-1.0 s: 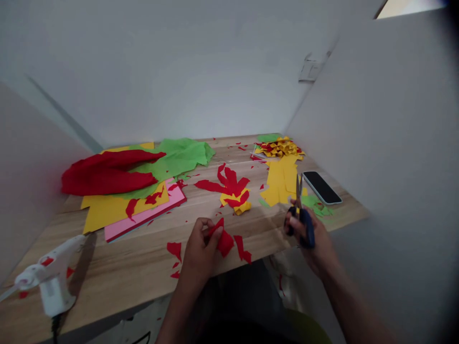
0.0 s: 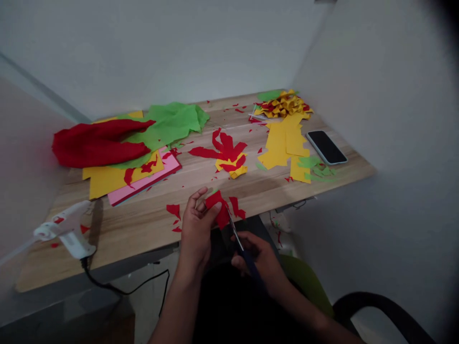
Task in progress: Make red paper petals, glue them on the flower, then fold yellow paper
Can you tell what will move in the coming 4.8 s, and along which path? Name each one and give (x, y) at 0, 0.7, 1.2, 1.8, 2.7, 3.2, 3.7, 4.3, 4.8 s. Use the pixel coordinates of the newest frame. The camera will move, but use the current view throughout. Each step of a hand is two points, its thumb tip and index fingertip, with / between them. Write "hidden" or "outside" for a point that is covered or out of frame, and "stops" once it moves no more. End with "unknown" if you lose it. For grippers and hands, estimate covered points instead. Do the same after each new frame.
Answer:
black-handled scissors: (242, 248) (239, 251) (238, 248) (234, 247) (235, 251) (237, 254) (235, 254) (232, 250) (229, 250)
red paper strip: (218, 208) (214, 214) (213, 217) (208, 203) (210, 207) (208, 205) (203, 200) (202, 205) (200, 204)
left hand: (224, 204)/(207, 189) (222, 208)/(203, 194) (221, 211)/(202, 195) (211, 196)/(196, 186) (218, 199)/(207, 188) (215, 199)/(206, 188) (212, 198)/(204, 187) (212, 202)/(201, 189) (208, 202)/(199, 189)
right hand: (229, 262)/(231, 245) (225, 262)/(225, 245) (229, 268)/(228, 252) (237, 272)/(226, 253) (233, 273)/(224, 248) (229, 272)/(225, 251) (233, 277)/(226, 255) (233, 276)/(223, 248) (235, 278)/(224, 252)

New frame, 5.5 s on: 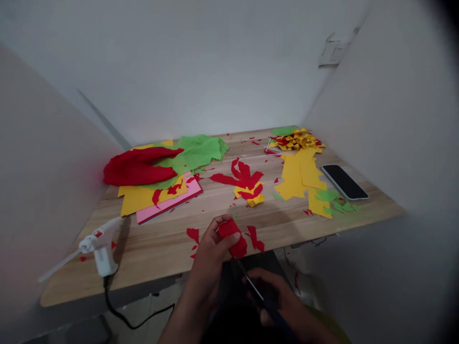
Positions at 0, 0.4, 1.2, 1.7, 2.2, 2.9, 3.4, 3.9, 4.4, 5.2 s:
black-handled scissors: (257, 293) (259, 304) (265, 302) (262, 295) (263, 269) (270, 236) (245, 209) (254, 209) (244, 212) (254, 235)
red paper strip: (232, 237) (240, 220) (236, 236) (236, 236) (236, 236) (216, 213) (225, 236) (224, 224) (220, 227) (209, 227)
left hand: (242, 234)/(229, 218) (239, 221)/(242, 200) (217, 257)/(214, 250) (200, 244)/(198, 232) (214, 239)/(210, 242) (215, 215)/(211, 199) (223, 215)/(216, 199) (226, 221)/(223, 231) (223, 230)/(222, 228) (205, 224)/(206, 227)
right hand: (260, 323)/(245, 283) (269, 338)/(253, 297) (261, 326)/(252, 299) (260, 318)/(252, 292) (259, 296)/(251, 272) (265, 262)/(259, 229) (223, 229)/(231, 208) (231, 218)/(239, 202) (221, 230)/(231, 206) (242, 244)/(243, 233)

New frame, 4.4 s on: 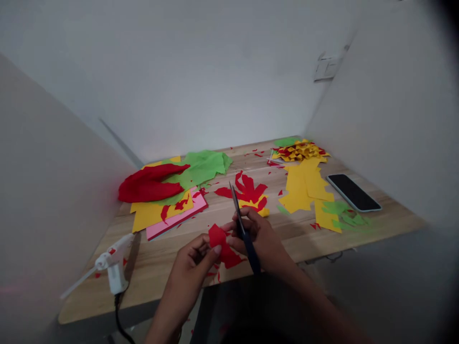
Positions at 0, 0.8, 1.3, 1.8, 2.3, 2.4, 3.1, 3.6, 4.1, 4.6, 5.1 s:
black-handled scissors: (243, 231) (256, 253) (245, 320) (246, 321) (255, 306) (257, 303) (254, 292) (254, 267) (298, 213) (304, 204) (304, 204)
red paper strip: (223, 245) (213, 244) (225, 266) (230, 267) (234, 267) (237, 268) (230, 254) (228, 236) (225, 214) (240, 189) (234, 186)
left hand: (226, 247)/(225, 245) (209, 240)/(211, 243) (229, 268)/(217, 259) unknown
right hand: (224, 247)/(234, 222) (245, 261)/(246, 249) (238, 339)/(232, 326) (239, 337)/(234, 318) (247, 319)/(242, 308) (250, 316)/(245, 306) (243, 306)/(240, 289) (243, 279)/(243, 264) (296, 220)/(298, 209) (257, 198)/(256, 200) (235, 183)/(242, 189)

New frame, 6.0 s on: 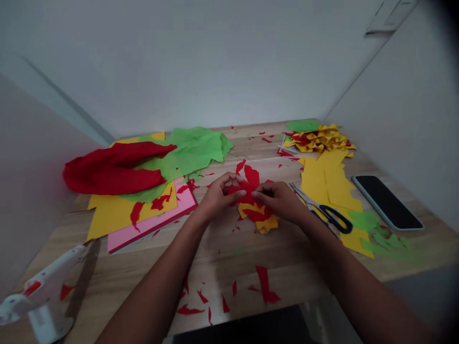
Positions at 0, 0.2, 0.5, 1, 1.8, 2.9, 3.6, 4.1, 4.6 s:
left hand: (245, 194)/(241, 185) (242, 200)/(242, 191) (239, 203)/(242, 193) (245, 212)/(250, 210) (242, 219)/(257, 203) (235, 215)/(246, 207) (234, 213)/(241, 201) (224, 201)/(223, 202) (244, 213)/(245, 205)
right hand: (251, 195)/(255, 204) (252, 200)/(257, 207) (252, 203)/(257, 207) (252, 204)/(255, 204) (275, 174)/(272, 178) (259, 188)/(256, 187) (255, 194)/(253, 192) (259, 192)/(257, 192) (273, 180)/(269, 181)

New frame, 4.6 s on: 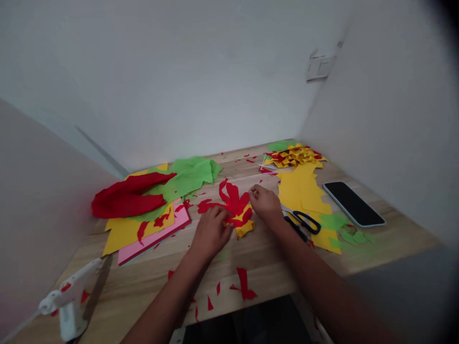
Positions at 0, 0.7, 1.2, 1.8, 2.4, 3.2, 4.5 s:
red and yellow paper flower: (235, 206) (235, 206) (233, 207) (216, 197) (210, 198) (216, 206) (220, 204)
left hand: (227, 223)/(230, 216) (236, 234)/(234, 234) (205, 194)/(209, 201) (215, 199)/(221, 207) (209, 196)/(211, 195) (218, 207)/(213, 209) (220, 208)/(215, 199)
right hand: (251, 193)/(250, 194) (245, 231)/(252, 217) (251, 213)/(253, 214) (222, 206)/(233, 198) (227, 199)/(232, 197) (225, 209)/(223, 205) (222, 206)/(221, 202)

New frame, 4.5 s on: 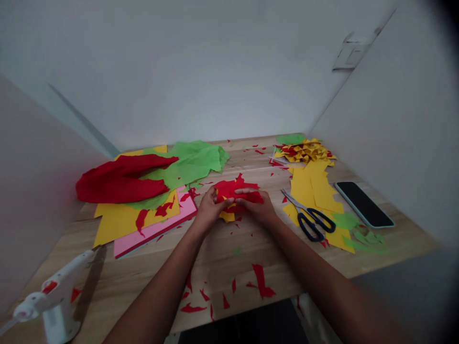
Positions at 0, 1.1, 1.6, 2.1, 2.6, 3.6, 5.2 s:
right hand: (237, 198)/(236, 193) (238, 199)/(235, 199) (239, 201)/(236, 189) (243, 193)/(248, 170) (242, 196)/(246, 171) (266, 183)/(259, 188) unknown

